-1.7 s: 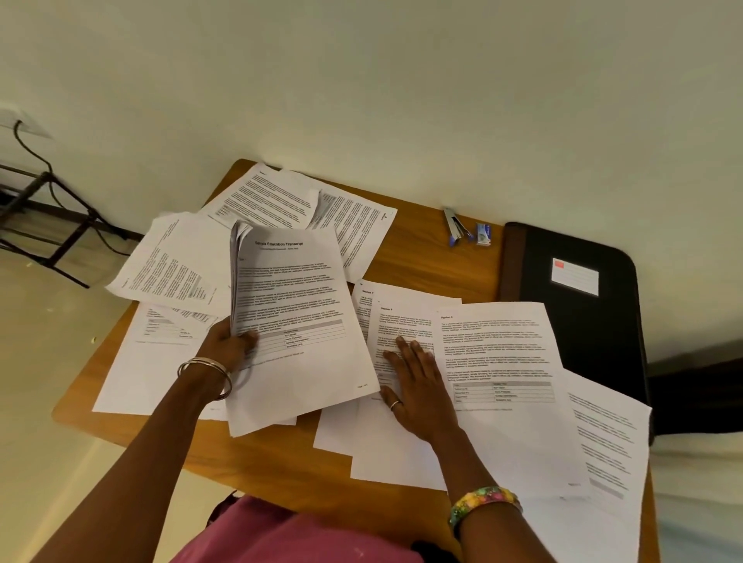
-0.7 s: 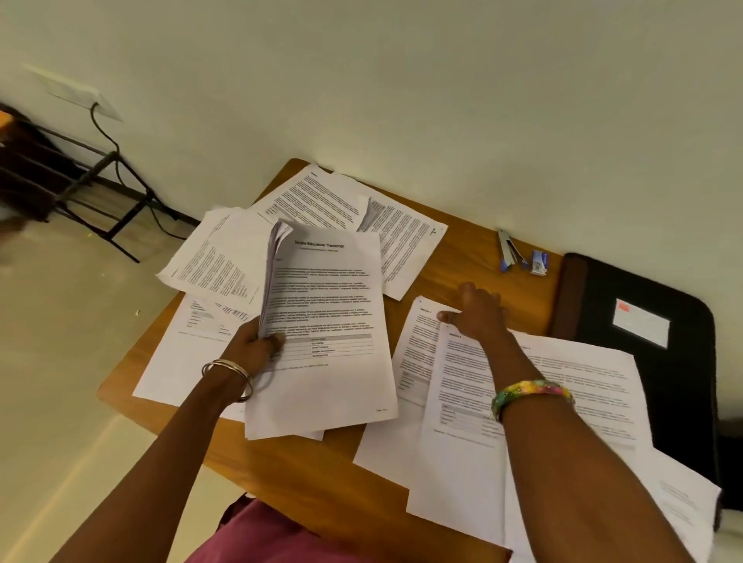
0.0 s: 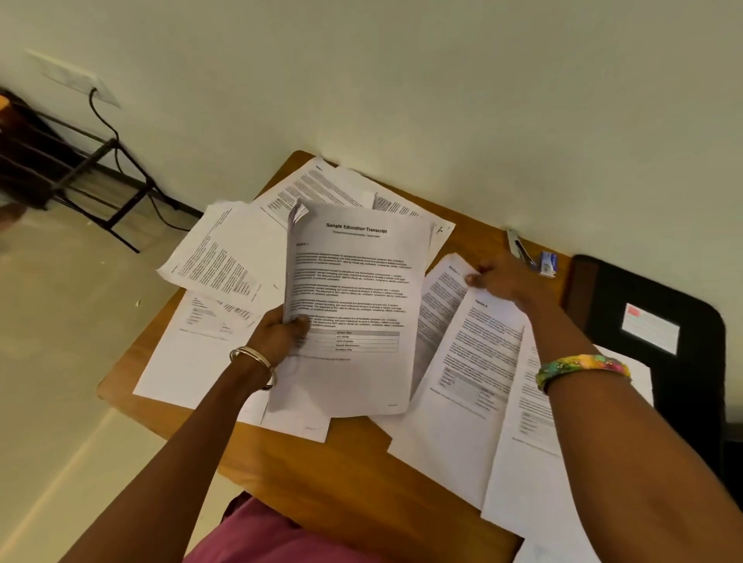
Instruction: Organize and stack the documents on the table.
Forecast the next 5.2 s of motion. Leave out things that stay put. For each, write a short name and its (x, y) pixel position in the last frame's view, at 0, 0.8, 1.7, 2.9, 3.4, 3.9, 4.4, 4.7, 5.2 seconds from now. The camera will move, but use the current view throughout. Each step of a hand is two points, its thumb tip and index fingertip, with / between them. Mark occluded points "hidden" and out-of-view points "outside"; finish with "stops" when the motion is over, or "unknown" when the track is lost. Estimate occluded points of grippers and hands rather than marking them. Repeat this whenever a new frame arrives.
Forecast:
stack of transcript pages with title: (352, 308) (461, 330) (467, 342) (423, 340) (473, 292) (448, 322) (346, 307) (313, 291) (322, 313)
printed paper sheet: (430, 327) (648, 305) (646, 233) (551, 385) hidden hidden hidden hidden hidden
printed paper sheet: (464, 395) (464, 395) (464, 395) (464, 395) (464, 395) (464, 395) (459, 435) (442, 422) (440, 420)
left hand: (307, 318)/(312, 308) (390, 290)/(403, 259) (384, 288)/(394, 240) (371, 328)/(381, 306) (395, 303)/(383, 269) (395, 323)/(392, 299) (304, 313)/(309, 302) (270, 298)/(274, 288) (280, 313)/(286, 303)
right hand: (463, 277)/(468, 277) (557, 181)/(561, 206) (741, 120)/(699, 168) (474, 356)/(487, 330) (528, 332)/(559, 303) (516, 344)/(526, 324) (428, 396)/(459, 369) (404, 397)/(427, 377) (414, 398)/(433, 373)

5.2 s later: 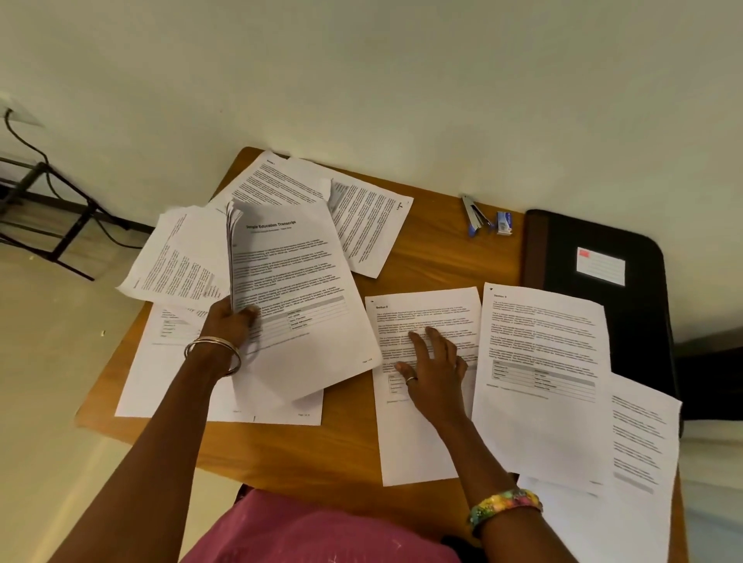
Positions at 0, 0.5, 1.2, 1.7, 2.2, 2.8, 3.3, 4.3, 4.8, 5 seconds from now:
stack of transcript pages with title: (297, 302) (312, 300) (290, 308) (302, 294) (311, 319) (315, 341) (409, 338) (508, 313) (481, 317) (477, 350)
printed paper sheet: (426, 383) (426, 386) (422, 383) (428, 397) (387, 411) (407, 387) (510, 349) hidden hidden hidden
left hand: (255, 309)/(259, 299) (271, 305)/(274, 293) (248, 310)/(249, 301) (268, 304)/(266, 293) (272, 333)/(272, 316) (279, 352)/(279, 339) (365, 322)/(369, 313) (447, 317)/(436, 297) (442, 326)/(433, 302) (441, 342)/(437, 325)
right hand: (399, 367)/(414, 341) (408, 363)/(435, 350) (413, 346)/(440, 328) (429, 358)/(491, 339) (443, 375)/(453, 370) (418, 375)/(427, 371) (491, 335)/(493, 319) (550, 346)/(576, 314) (534, 343)/(543, 319) (533, 356)/(539, 336)

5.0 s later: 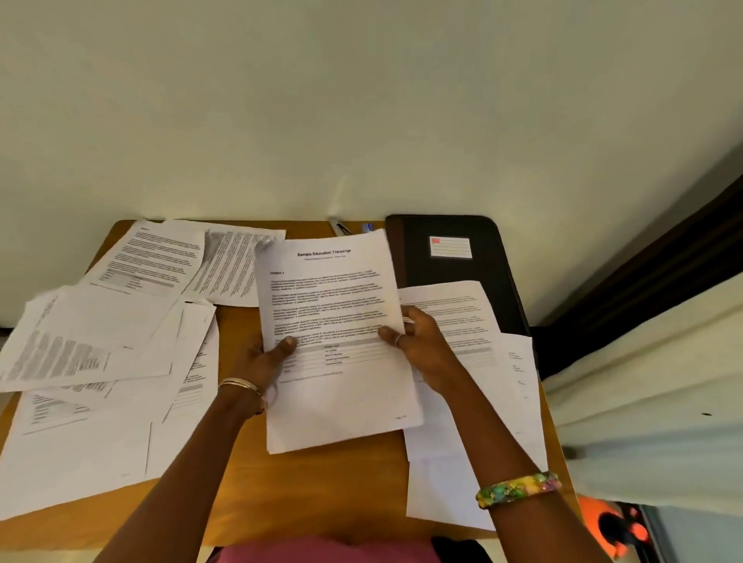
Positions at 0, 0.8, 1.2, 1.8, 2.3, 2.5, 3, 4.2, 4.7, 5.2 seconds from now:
stack of transcript pages with title: (334, 339) (305, 349) (256, 322) (242, 328) (285, 342) (316, 353) (327, 352) (272, 312) (277, 336) (304, 277)
printed paper sheet: (456, 362) (433, 354) (382, 306) (324, 297) hidden hidden hidden hidden hidden hidden
printed paper sheet: (482, 447) (482, 447) (482, 447) (482, 447) (482, 447) (482, 447) (472, 419) (375, 320) hidden hidden
left hand: (298, 339)/(295, 327) (269, 348)/(264, 340) (217, 331)/(216, 323) (198, 329)/(202, 323) (248, 335)/(246, 315) (278, 354)/(285, 341) (295, 353)/(285, 345) (228, 320)/(231, 305) (235, 332)/(235, 309) (251, 297)/(241, 278)
right hand: (381, 330)/(388, 313) (460, 346)/(472, 343) (399, 307)/(408, 294) (296, 308)/(292, 302) (318, 350)/(333, 328) (352, 357)/(366, 333) (487, 392)/(544, 400) (393, 284)/(397, 280) (326, 280)/(321, 291) (344, 275)/(356, 248)

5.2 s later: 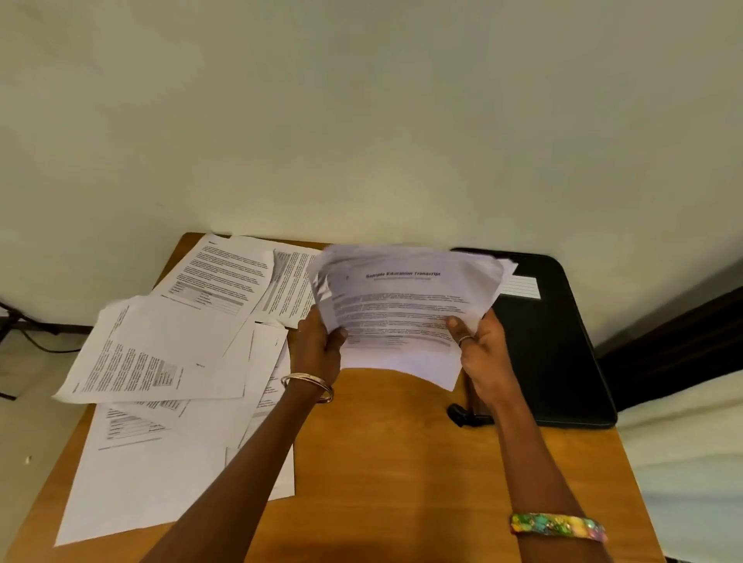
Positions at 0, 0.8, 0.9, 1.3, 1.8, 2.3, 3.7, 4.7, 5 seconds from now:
stack of transcript pages with title: (401, 316) (402, 329) (403, 330) (399, 336) (391, 409) (389, 423) (382, 425) (377, 405) (382, 408)
left hand: (342, 330)/(332, 310) (330, 373)/(328, 354) (330, 372)/(328, 354) (336, 387)/(334, 377) (333, 382)/(337, 390) (337, 391)/(335, 391) (353, 328)/(348, 321) (333, 315)/(332, 313) (328, 317)/(330, 318)
right hand: (448, 319)/(457, 292) (448, 356)/(457, 330) (447, 357)/(456, 330) (454, 358)/(456, 344) (438, 424)/(443, 412) (387, 343)/(395, 322) (362, 321)/(360, 313) (444, 327)/(441, 327) (440, 317)/(440, 321)

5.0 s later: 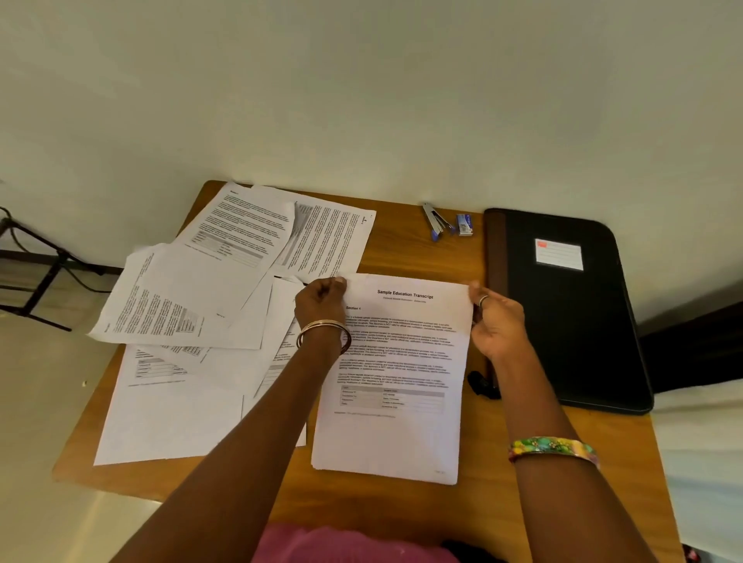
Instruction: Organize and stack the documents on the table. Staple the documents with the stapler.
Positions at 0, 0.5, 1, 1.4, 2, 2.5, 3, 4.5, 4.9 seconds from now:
stack of transcript pages with title: (395, 374) (394, 360) (427, 245) (426, 261) (407, 370) (396, 399) (395, 393) (398, 389) (397, 402)
silver and blue stapler: (435, 221) (435, 221) (435, 221) (435, 221) (435, 221) (435, 221) (435, 221) (402, 283) (407, 297)
left hand: (344, 277)/(346, 278) (343, 265)/(344, 267) (351, 206)/(347, 205) (338, 210)/(334, 206) (333, 257)/(334, 259) (339, 305)/(338, 310) (344, 299)/(346, 307) (371, 298)/(368, 307) (380, 306)/(375, 307)
right hand: (465, 285)/(464, 289) (475, 268)/(467, 282) (536, 213)/(507, 214) (532, 223)/(511, 219) (483, 268)/(476, 272) (447, 305)/(458, 302) (381, 301)/(382, 305) (395, 299)/(395, 280) (397, 316)/(398, 291)

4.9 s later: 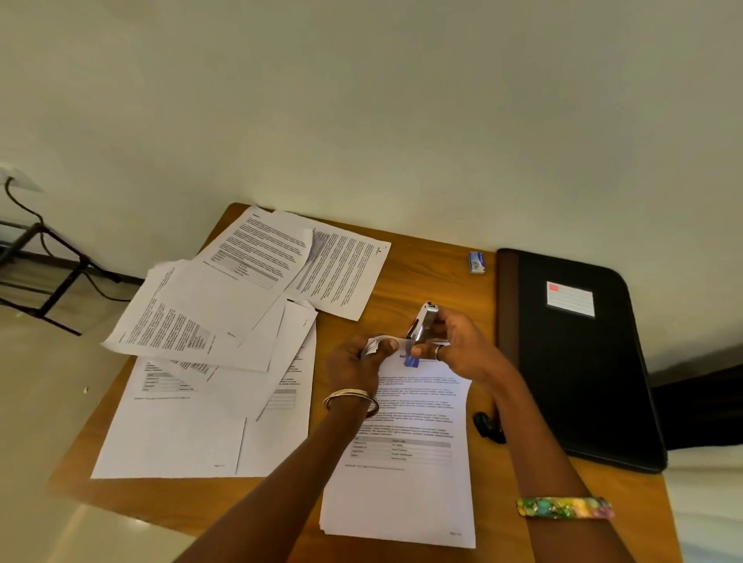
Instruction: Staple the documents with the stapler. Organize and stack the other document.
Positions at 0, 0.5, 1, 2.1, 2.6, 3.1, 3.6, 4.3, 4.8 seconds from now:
stack of transcript pages with title: (403, 439) (403, 444) (407, 449) (439, 440) (432, 437) (433, 414) (435, 401) stops
silver and blue stapler: (420, 332) (417, 337) (418, 337) (525, 375) (517, 378) (484, 372) (444, 397) (432, 404) (432, 404)
printed paper sheet with curled corner: (241, 268) (241, 268) (241, 268) (241, 268) (241, 268) (241, 268) (241, 268) (240, 275) (245, 336)
printed paper sheet with creased edge: (186, 325) (186, 325) (186, 325) (186, 325) (186, 325) (186, 325) (186, 325) (185, 326) (156, 351)
printed paper sheet: (232, 383) (232, 383) (232, 383) (232, 383) (232, 383) (232, 383) (232, 383) (235, 384) (247, 434)
left hand: (392, 339)/(387, 339) (393, 343)/(387, 343) (397, 344)/(393, 347) (372, 332)/(367, 339) (382, 385)/(382, 397) (379, 412)/(365, 395) (337, 430)/(342, 424) (111, 374)/(118, 369) (183, 381)/(168, 341)
right hand: (409, 350)/(411, 325) (404, 353)/(408, 328) (408, 350)/(413, 330) (500, 347)/(503, 341) (488, 353)/(496, 363) (462, 367)/(471, 363) (433, 400)/(446, 377) (202, 364)/(217, 323) (234, 373)/(254, 339)

